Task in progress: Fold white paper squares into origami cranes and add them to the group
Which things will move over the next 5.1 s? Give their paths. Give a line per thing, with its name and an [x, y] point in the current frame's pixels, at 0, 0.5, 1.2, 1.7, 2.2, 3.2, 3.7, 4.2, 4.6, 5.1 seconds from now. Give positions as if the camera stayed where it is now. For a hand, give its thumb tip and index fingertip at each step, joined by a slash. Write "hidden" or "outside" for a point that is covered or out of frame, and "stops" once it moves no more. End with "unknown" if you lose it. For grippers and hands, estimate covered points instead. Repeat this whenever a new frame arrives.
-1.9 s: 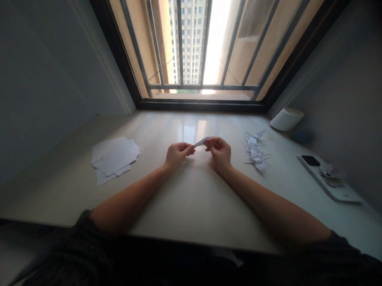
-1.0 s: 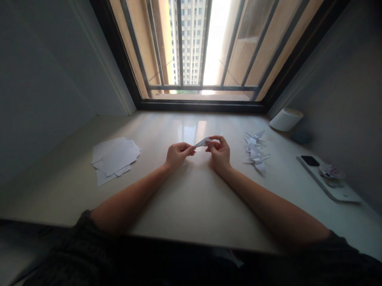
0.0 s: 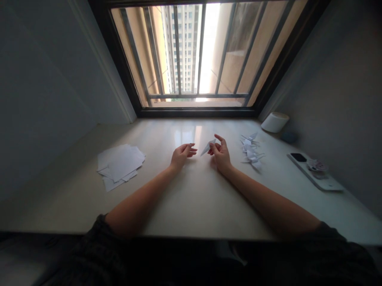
partly folded white paper crane: [207, 148] [198, 148] [193, 145] [193, 147] [192, 147] [195, 146] stops
left hand: [193, 144]/[196, 146] [199, 149]/[197, 151] [198, 149]/[197, 148] [198, 150]/[197, 150] [197, 150]/[197, 150] [199, 153]/[200, 150] [199, 152]/[200, 151] [198, 152]/[199, 148] stops
right hand: [210, 144]/[213, 136] [201, 149]/[204, 140] [199, 150]/[195, 146] [199, 150]/[196, 149] [199, 150]/[197, 150] [201, 151]/[200, 149] [197, 150]/[200, 150] [199, 148]/[199, 149] [199, 147]/[199, 149] [198, 150]/[197, 146]

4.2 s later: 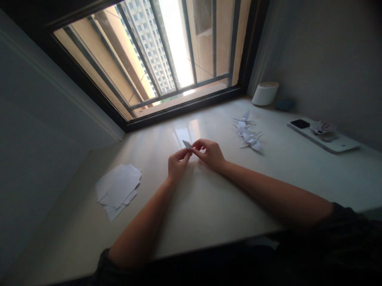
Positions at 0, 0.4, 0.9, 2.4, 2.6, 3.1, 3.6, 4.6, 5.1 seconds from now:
right hand: [191, 149]/[193, 149] [191, 148]/[192, 149] [192, 150]/[189, 147] [192, 149]/[190, 149] [192, 151]/[192, 150] [191, 149]/[193, 148] [191, 149]/[192, 147] [191, 149]/[187, 147] [187, 153]/[189, 156]

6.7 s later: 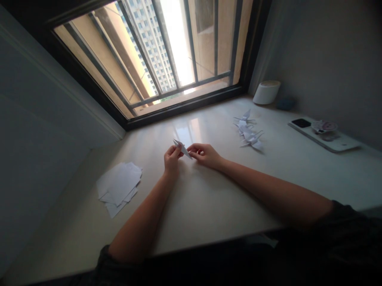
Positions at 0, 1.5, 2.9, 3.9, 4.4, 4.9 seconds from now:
left hand: [182, 144]/[182, 151] [186, 146]/[189, 152] [188, 146]/[191, 151] [188, 147]/[191, 152] [188, 147]/[188, 151] [187, 147]/[187, 152]

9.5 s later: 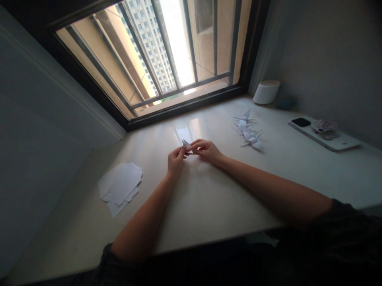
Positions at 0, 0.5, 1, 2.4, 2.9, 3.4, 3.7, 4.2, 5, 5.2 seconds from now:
left hand: [186, 146]/[190, 148] [187, 147]/[189, 146] [187, 147]/[189, 148] [187, 147]/[189, 149] [184, 145]/[189, 149] [192, 150]/[189, 143] stops

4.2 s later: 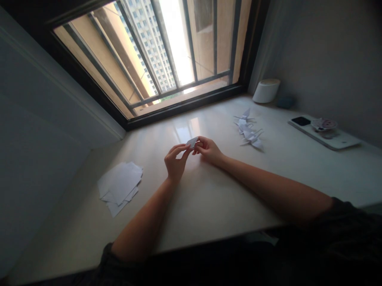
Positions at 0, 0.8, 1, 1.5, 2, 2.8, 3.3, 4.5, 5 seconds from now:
left hand: [192, 150]/[190, 146] [191, 148]/[187, 141] [191, 148]/[190, 146] [193, 148]/[192, 147] [194, 149]/[193, 151] [197, 153]/[196, 154] [195, 151]/[195, 153] [192, 148]/[192, 150] [192, 148]/[192, 150]

